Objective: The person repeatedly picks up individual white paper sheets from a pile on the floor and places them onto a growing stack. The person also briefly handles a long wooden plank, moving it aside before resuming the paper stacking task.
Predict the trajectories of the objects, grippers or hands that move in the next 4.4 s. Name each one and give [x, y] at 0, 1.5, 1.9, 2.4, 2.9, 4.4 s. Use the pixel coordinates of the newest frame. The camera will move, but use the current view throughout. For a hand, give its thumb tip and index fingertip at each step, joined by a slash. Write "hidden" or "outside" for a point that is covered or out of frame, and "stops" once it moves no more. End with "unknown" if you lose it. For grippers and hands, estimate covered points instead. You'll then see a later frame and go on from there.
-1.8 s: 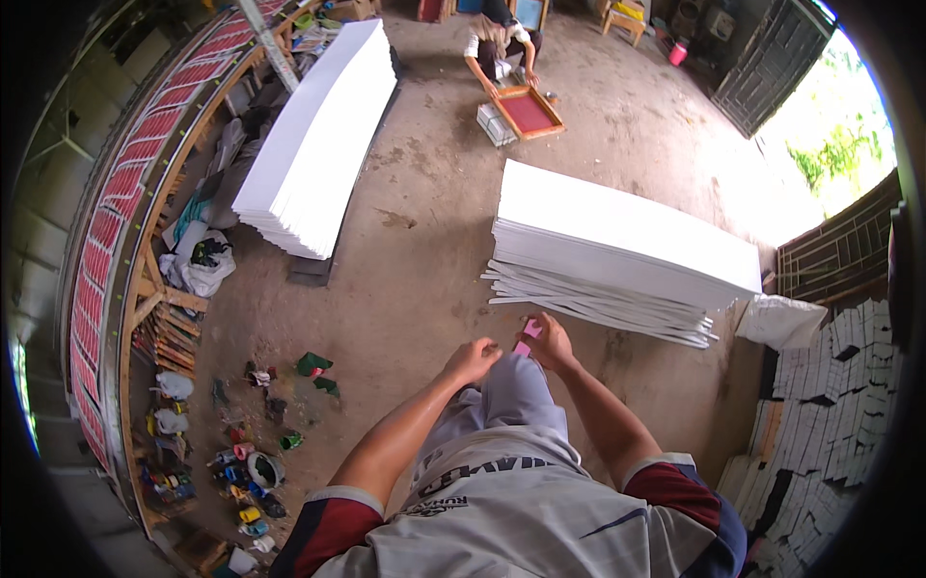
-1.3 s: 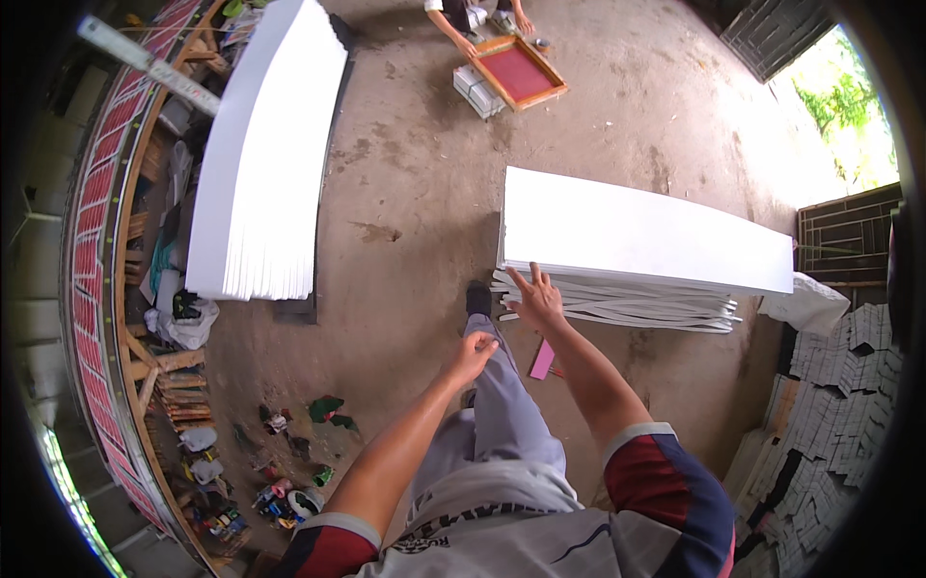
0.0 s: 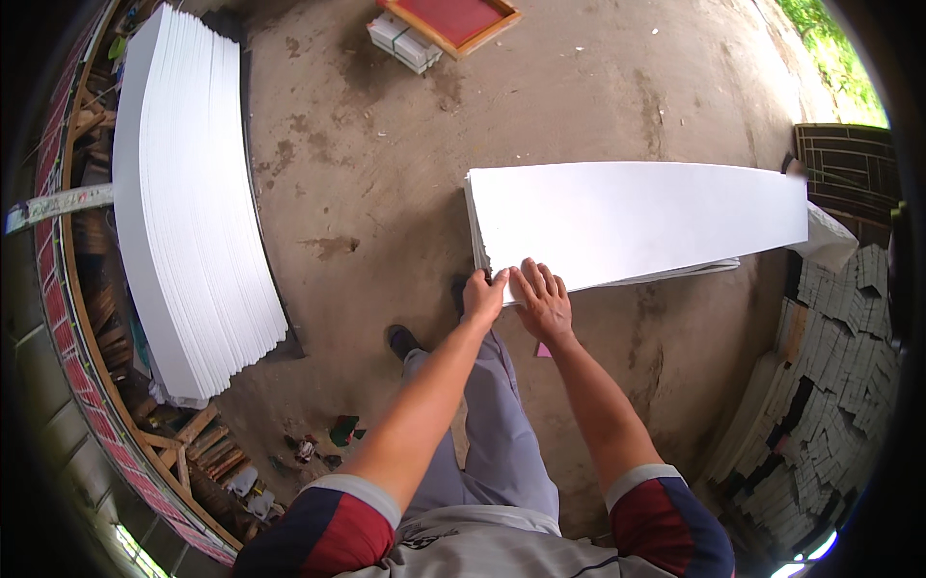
bundle of long white sheets: [644, 220] [364, 297] [197, 341] [94, 353] [90, 235] [119, 200]
left hand: [505, 271]/[489, 277] [239, 400]/[230, 372] [212, 448]/[191, 430] [213, 455]/[189, 437] [196, 377]/[173, 361] [218, 298]/[189, 294]
right hand: [525, 300]/[516, 269] [578, 297]/[549, 265] [385, 220]/[316, 202] [119, 202]/[99, 220] [134, 144]/[120, 162] [165, 172]/[168, 139]

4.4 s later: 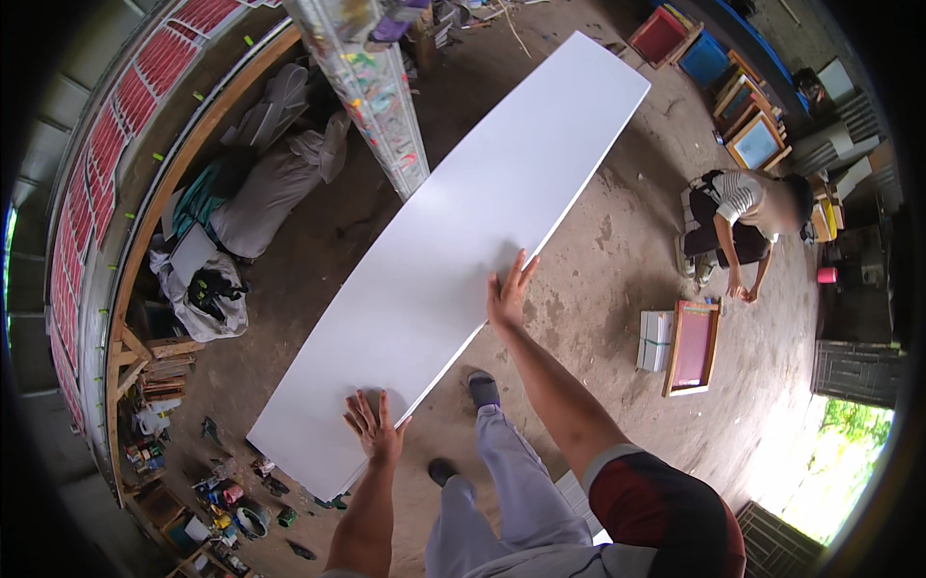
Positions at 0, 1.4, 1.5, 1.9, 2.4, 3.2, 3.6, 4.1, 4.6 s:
bundle of long white sheets: [645, 535] [645, 535] [645, 535] [645, 535] [645, 535] [626, 524] [625, 524] [611, 520] [614, 505]
left hand: [408, 421]/[381, 390] [524, 507]/[524, 494] [531, 508]/[531, 496] [541, 519]/[542, 506] [562, 536]/[563, 517] [584, 503]/[587, 493] [602, 503]/[626, 464] [593, 516]/[603, 510] [595, 516]/[611, 507]
right hand: [489, 274]/[524, 248] [567, 519]/[591, 521] [573, 517]/[596, 519] [578, 517]/[601, 516] [593, 536]/[608, 527] [576, 539]/[600, 533] [589, 519]/[602, 514] [591, 534]/[608, 523] [620, 554]/[631, 546]

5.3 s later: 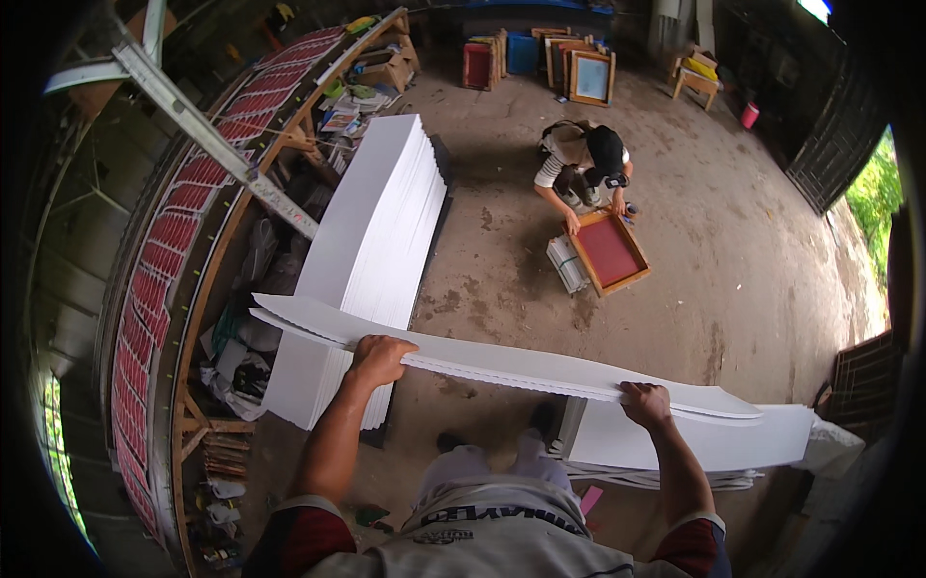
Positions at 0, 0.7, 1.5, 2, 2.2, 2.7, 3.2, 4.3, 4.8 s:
bundle of long white sheets: [506, 363] [311, 343] [341, 272] [342, 269] [343, 266] [348, 282] [350, 273] [337, 253] [335, 247]
left hand: [403, 364]/[415, 348] [263, 439]/[261, 420] [339, 382]/[331, 363] [342, 373]/[332, 354] [343, 361]/[334, 344] [349, 349]/[338, 328] [358, 350]/[345, 331] [363, 341]/[331, 326] [403, 370]/[401, 345]
right hand: [622, 397]/[622, 389] [398, 301]/[380, 289] [387, 237]/[370, 244] [389, 230]/[369, 233] [389, 219]/[370, 224] [401, 208]/[381, 214] [400, 213]/[380, 216] [385, 288]/[382, 259] [477, 391]/[494, 378]

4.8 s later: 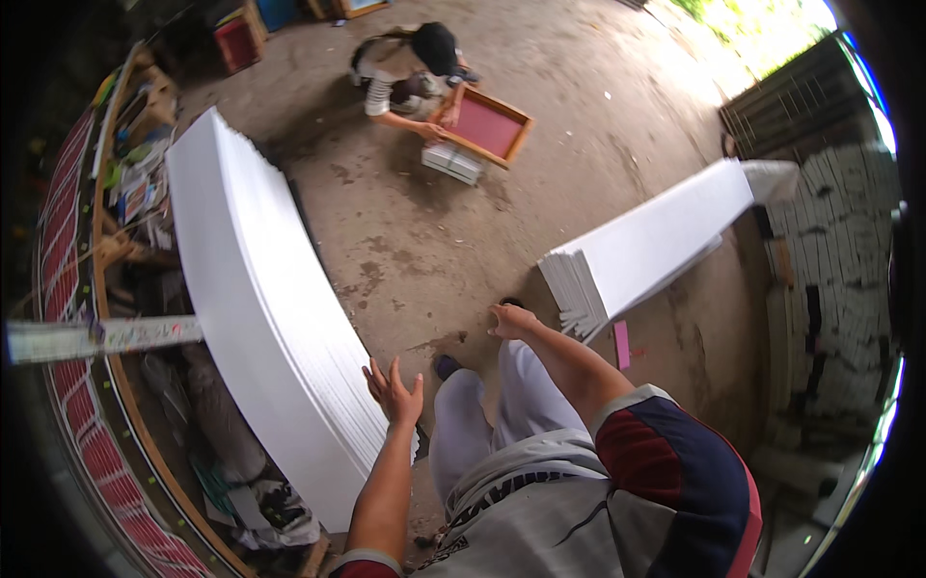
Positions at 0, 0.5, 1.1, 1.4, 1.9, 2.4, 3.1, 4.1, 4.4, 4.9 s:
bundle of long white sheets: [668, 231] [668, 231] [686, 233] [695, 226] [676, 250] [649, 269] [576, 246] [327, 489] [226, 451] [213, 320]
left hand: [417, 379]/[393, 359] [545, 335]/[541, 325] [604, 291]/[581, 306] [593, 285]/[582, 295] [492, 333]/[462, 329] [487, 322]/[490, 309] [478, 364]/[467, 338] [388, 546]/[353, 538] [340, 533]/[303, 520] [355, 430]/[321, 416]
right hand: [491, 335]/[491, 311] [578, 318]/[598, 296] [594, 319]/[598, 294] [618, 330]/[620, 294] [590, 315]/[583, 299] [577, 316]/[568, 297] [618, 241]/[608, 225] [354, 249]/[328, 264] [251, 245]/[230, 264] [265, 235]/[250, 248]

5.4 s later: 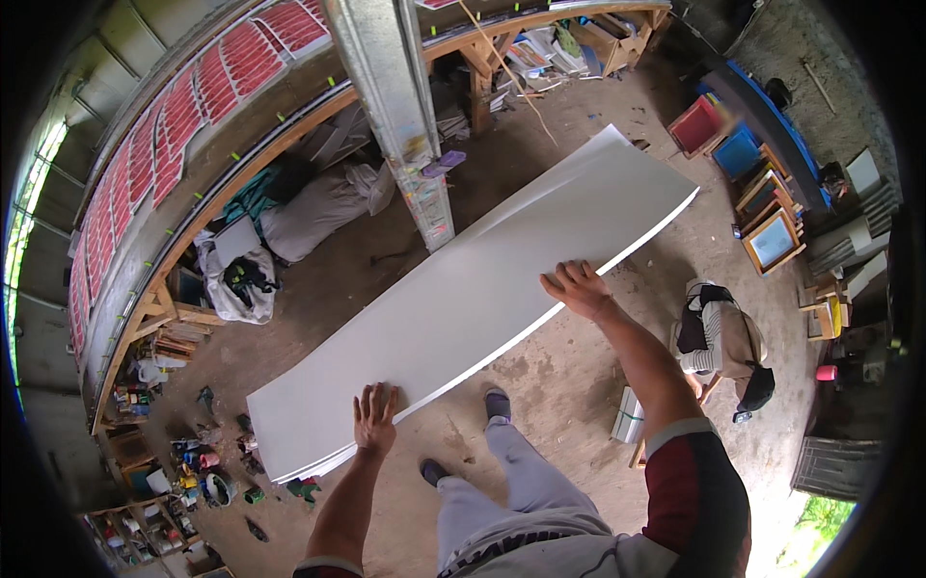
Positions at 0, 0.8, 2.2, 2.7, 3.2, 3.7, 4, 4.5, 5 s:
left hand: [385, 416]/[395, 389] [418, 409]/[410, 379] [415, 404]/[399, 362] [461, 461]/[465, 434] [479, 549]/[486, 537] [505, 560]/[500, 553] [525, 563]/[516, 548] [537, 576]/[530, 566] [543, 577]/[579, 559]
right hand: [561, 290]/[543, 277] [563, 281]/[534, 264] [519, 334]/[513, 293] [486, 478]/[509, 454] [493, 553]/[520, 553] [507, 557]/[536, 559] [508, 561]/[536, 561] outside [546, 577]/[562, 570]

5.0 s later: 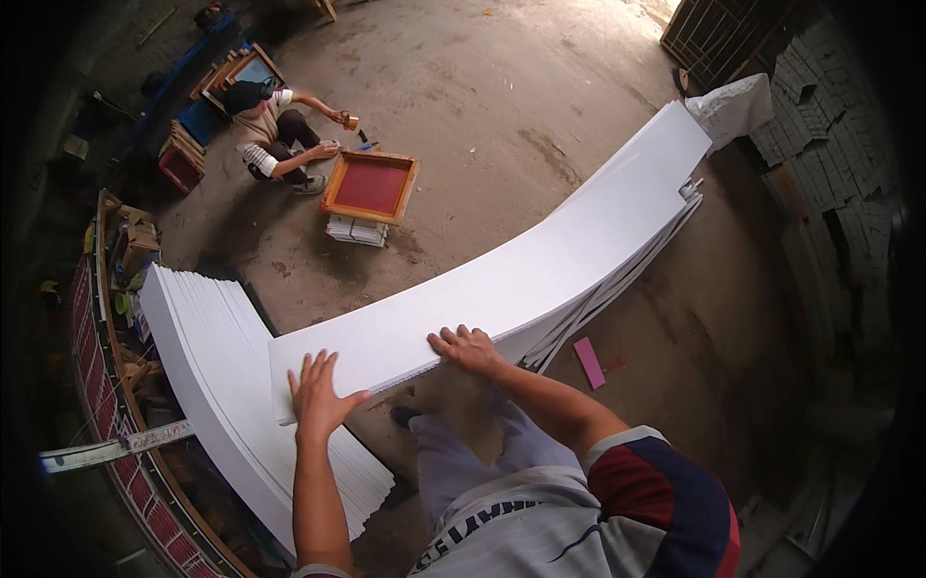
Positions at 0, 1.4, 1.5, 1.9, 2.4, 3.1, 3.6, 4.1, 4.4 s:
bundle of long white sheets: [506, 282] [342, 418] [306, 435] [228, 476] [169, 477] [199, 411] [203, 415] [204, 412] [196, 412]
left hand: [360, 393]/[329, 356] [327, 465]/[315, 452] [311, 481]/[297, 468] [284, 541]/[267, 530] [273, 545]/[243, 531] [278, 477]/[261, 465] [265, 457]/[249, 450] [273, 456]/[252, 445] [271, 448]/[250, 453]
right hand: [449, 353]/[434, 335] [496, 315]/[474, 303] [461, 309]/[435, 303] [288, 332]/[259, 338] [176, 363]/[164, 380] [206, 337]/[201, 358] [198, 327]/[189, 347] [198, 329]/[188, 348] [224, 373]/[207, 386]

